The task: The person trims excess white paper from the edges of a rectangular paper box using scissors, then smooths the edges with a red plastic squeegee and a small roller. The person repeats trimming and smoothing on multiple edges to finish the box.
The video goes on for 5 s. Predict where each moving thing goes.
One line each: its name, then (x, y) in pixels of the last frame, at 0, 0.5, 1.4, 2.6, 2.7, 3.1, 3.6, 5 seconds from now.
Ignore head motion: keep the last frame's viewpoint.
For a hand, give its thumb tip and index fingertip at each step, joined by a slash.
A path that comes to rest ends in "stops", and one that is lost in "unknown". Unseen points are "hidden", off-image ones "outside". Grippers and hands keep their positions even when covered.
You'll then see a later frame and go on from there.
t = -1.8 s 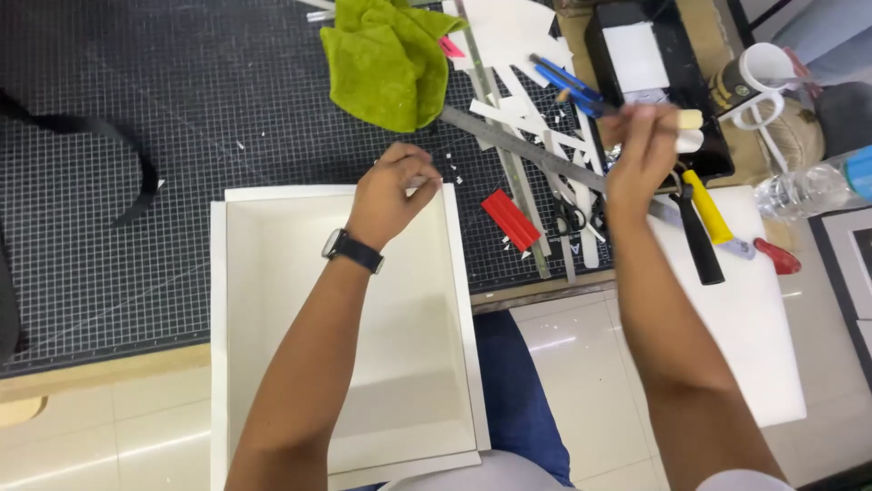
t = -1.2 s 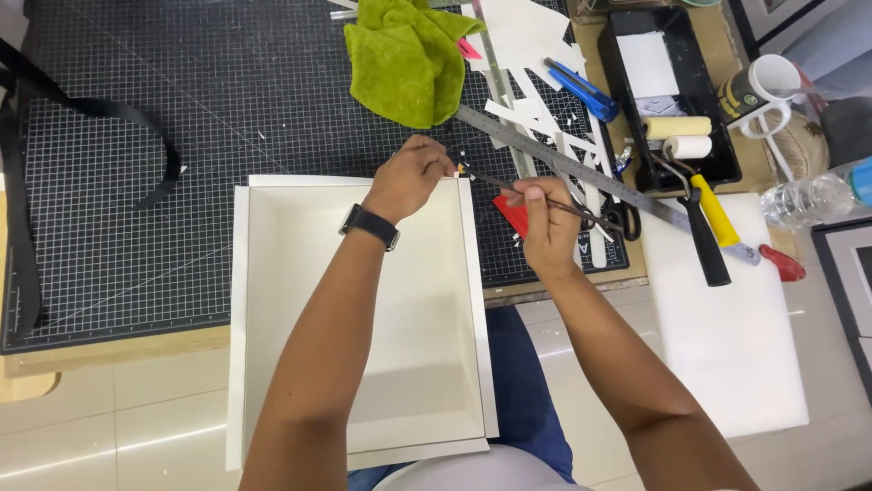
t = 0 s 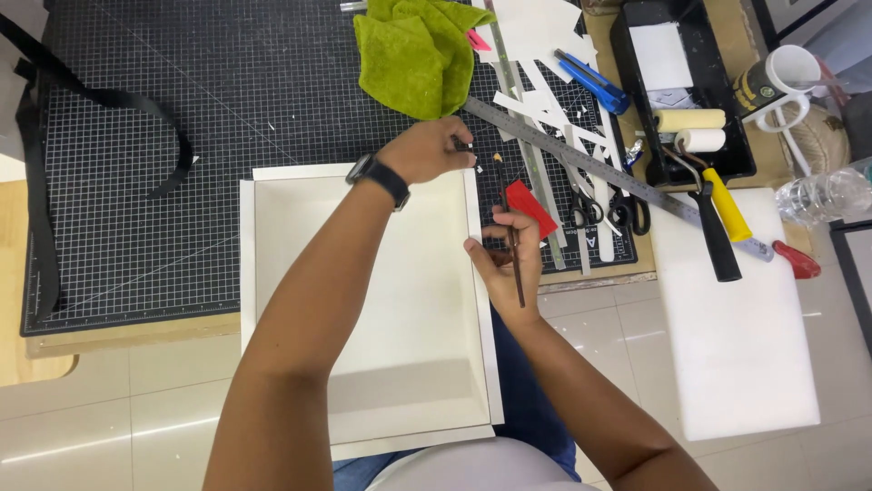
thin brown glue applicator stick: (514, 252) (513, 253) (510, 255) (511, 251) (512, 249) (586, 197) (682, 179) (678, 196)
left hand: (469, 158)/(468, 144) (461, 169)/(484, 138) (453, 178)/(468, 114) (458, 167)/(459, 169) (434, 177)/(449, 144) (266, 195)/(272, 172) (250, 191)/(247, 181) (230, 192)/(221, 181)
right hand: (470, 243)/(500, 221) (470, 242)/(499, 221) (469, 241)/(498, 224) (472, 239)/(501, 222) (470, 238)/(504, 220) (589, 185)/(584, 177) (682, 164)/(682, 166) (583, 212)/(600, 206)

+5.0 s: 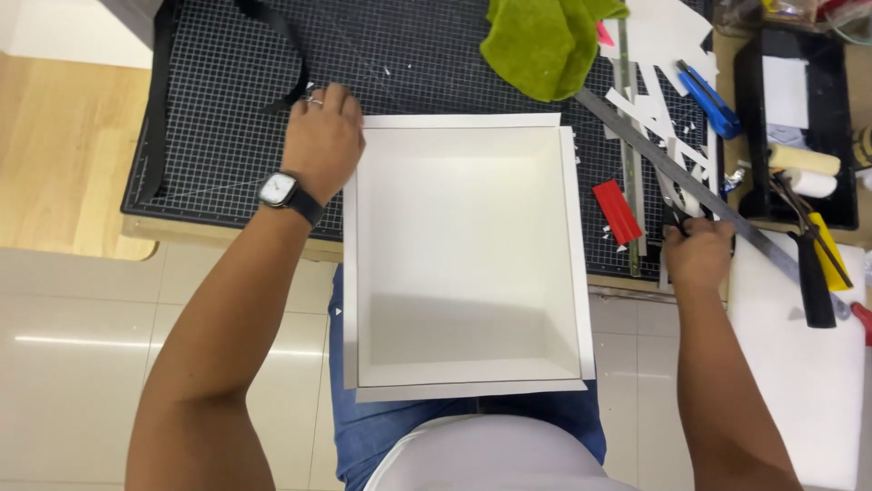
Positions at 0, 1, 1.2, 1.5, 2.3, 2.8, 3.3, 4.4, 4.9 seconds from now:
small black-handled scissors: (679, 215) (492, 145) (440, 137) (416, 125) (408, 128) (406, 127) (401, 114) (382, 93) (384, 94)
left hand: (356, 121)/(349, 109) (354, 134)/(356, 125) (358, 145)/(353, 127) (359, 136)/(356, 124) (362, 148)/(358, 126) stops
right hand: (670, 226)/(688, 225) (510, 170)/(528, 155) (462, 170)/(482, 141) (440, 154)/(459, 126) (444, 152)/(444, 130) (434, 143)/(433, 129) (431, 136)/(440, 105) (409, 99)/(415, 68) (411, 98)/(412, 65)

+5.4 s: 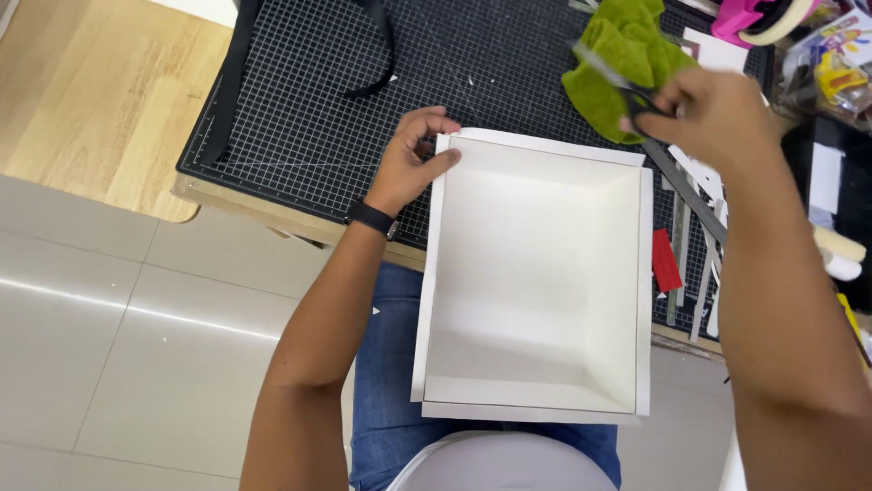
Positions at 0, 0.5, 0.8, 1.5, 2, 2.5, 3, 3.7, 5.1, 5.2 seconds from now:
white rectangular paper box: (537, 276) (537, 284) (512, 276) (513, 260) (519, 264) (558, 291) (581, 296) (580, 299) (568, 298) (567, 297)
thin brown glue applicator stick: (842, 310) (842, 310) (842, 310) outside outside (863, 216) (669, 248) (551, 220) (662, 269) (674, 269)
small black-handled scissors: (624, 89) (662, 269) (677, 272) stops
left hand: (455, 154)/(457, 130) (467, 145)/(471, 142) (447, 147)/(451, 152) (443, 150)/(447, 142) (445, 150)/(449, 144) (474, 158)/(478, 159) (494, 184)/(493, 161) (487, 183)/(479, 159) (474, 167)/(511, 115) (481, 161)/(519, 129)
right hand: (630, 124)/(664, 118) (652, 292)/(657, 283) (814, 297)/(822, 292) outside outside outside (709, 265)/(672, 244) (556, 224)/(541, 212) (685, 288)/(669, 266) (699, 289)/(682, 265)

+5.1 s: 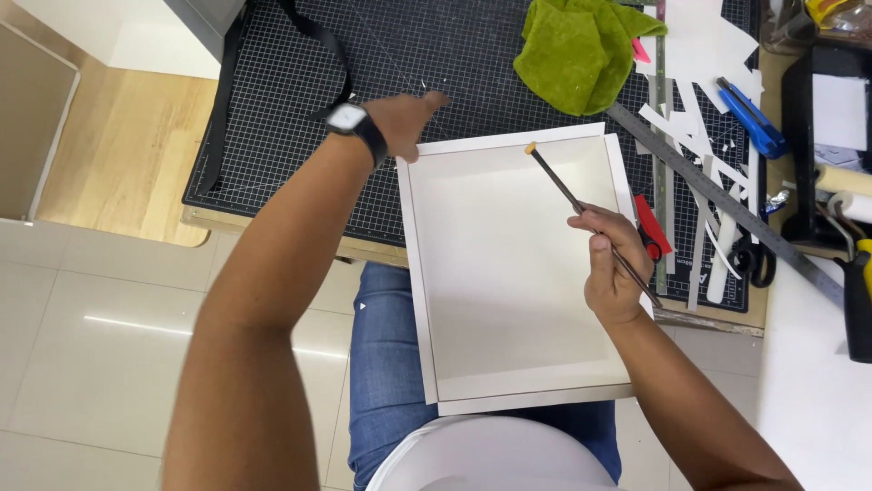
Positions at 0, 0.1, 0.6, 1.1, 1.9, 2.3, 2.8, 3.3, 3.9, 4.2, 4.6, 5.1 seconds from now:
white rectangular paper box: (520, 269) (520, 268) (514, 263) (463, 203) (497, 199) (489, 197) (475, 185) (473, 189) (474, 188) (473, 188) (486, 181) (484, 184)
thin brown glue applicator stick: (593, 224) (604, 222) (863, 242) outside outside outside stops
small black-handled scissors: (650, 243) (650, 243) (650, 243) (650, 243) (650, 243) (650, 243) (690, 224) (722, 244) stops
red plastic squeegee: (651, 225) (651, 225) (651, 225) (651, 225) (651, 225) (651, 225) (651, 225) (655, 208) (627, 212) (648, 140) (611, 261) (595, 296)
left hand: (410, 156)/(439, 102) (417, 149)/(449, 114) (423, 156)/(474, 123) (333, 163)/(375, 108) (547, 250)/(543, 196) (573, 284)/(615, 217) (596, 252)/(575, 180) (608, 247)/(577, 181) (609, 249)/(577, 189) (612, 243)/(580, 186) (622, 228)/(582, 185) (589, 280)/(584, 206)
right hand: (603, 237)/(589, 218) (616, 236)/(600, 215) outside outside outside (691, 236)/(691, 237) (678, 226)/(692, 220) (637, 222)/(670, 209) (625, 224)/(632, 193) (647, 155)/(655, 125) (603, 271)/(613, 239) (583, 309)/(597, 288)

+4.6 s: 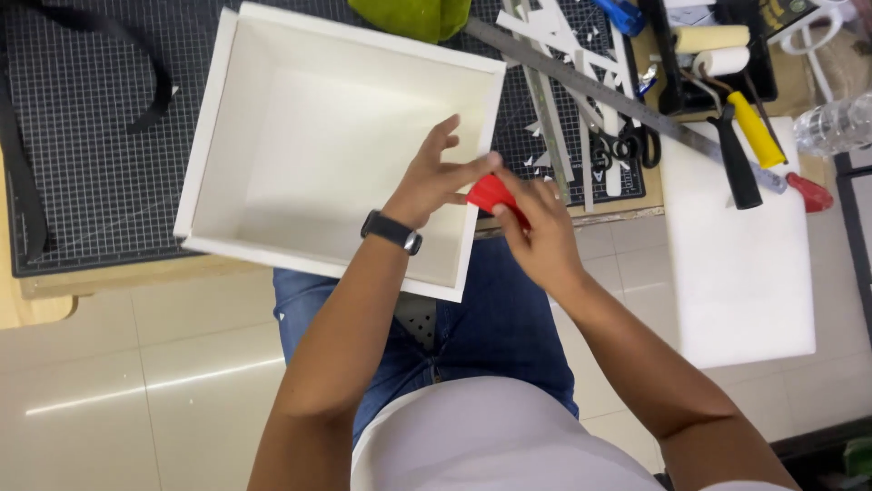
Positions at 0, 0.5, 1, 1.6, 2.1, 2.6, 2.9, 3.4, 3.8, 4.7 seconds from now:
white rectangular paper box: (343, 150) (349, 152) (345, 147) (341, 148) (341, 94) (242, 72) (252, 51) (285, 72) (294, 198) (306, 215)
small black-handled scissors: (605, 140) (605, 140) (605, 140) (605, 140) (617, 138) (607, 140) (612, 142) (584, 211) (535, 287) (548, 293)
red plastic squeegee: (495, 198) (489, 239) (486, 246) (578, 193) (521, 125) stops
left hand: (497, 159)/(455, 121) (491, 219)/(467, 143) (497, 205)/(462, 131) (527, 187)/(461, 139) (386, 58)/(390, 3) (371, 93)/(368, 49) (393, 20)/(400, 10) (452, 59)/(457, 50) (488, 189)/(484, 164) (495, 216)/(473, 171)
right hand: (498, 208)/(496, 172) (491, 252)/(497, 227) (484, 257)/(485, 231) (572, 197)/(594, 177) (621, 145)/(635, 136) (605, 156)/(621, 147) (614, 162)/(633, 148) (557, 234)/(575, 239) (515, 338)/(501, 321) (526, 338)/(530, 342)

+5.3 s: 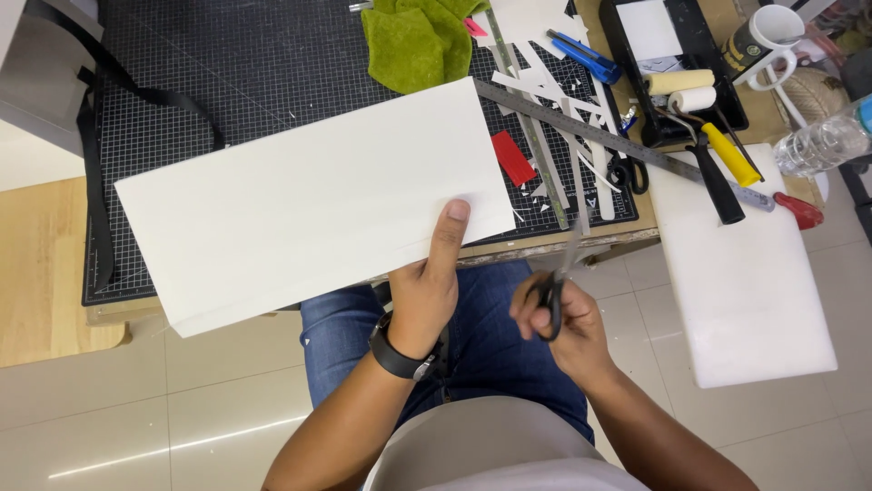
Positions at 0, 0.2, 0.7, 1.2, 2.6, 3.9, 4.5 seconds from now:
white rectangular paper box: (316, 205) (316, 202) (315, 201) (302, 157) (314, 145) (289, 197) (293, 194)
small black-handled scissors: (561, 277) (593, 225) (613, 193) (555, 66) (589, 124) (332, 372) (420, 320)
left hand: (460, 198)/(459, 183) (459, 205)/(452, 183) (456, 200)/(450, 178) (425, 130)/(413, 95) (210, 216)/(108, 165) (272, 328)/(188, 283) (266, 322)/(184, 283)
right hand: (530, 313)/(525, 318) (542, 245)/(561, 222) (530, 217)/(576, 191) (487, 110)/(523, 68) (519, 151)/(548, 96) (359, 420)/(387, 410) (418, 365)/(423, 332)

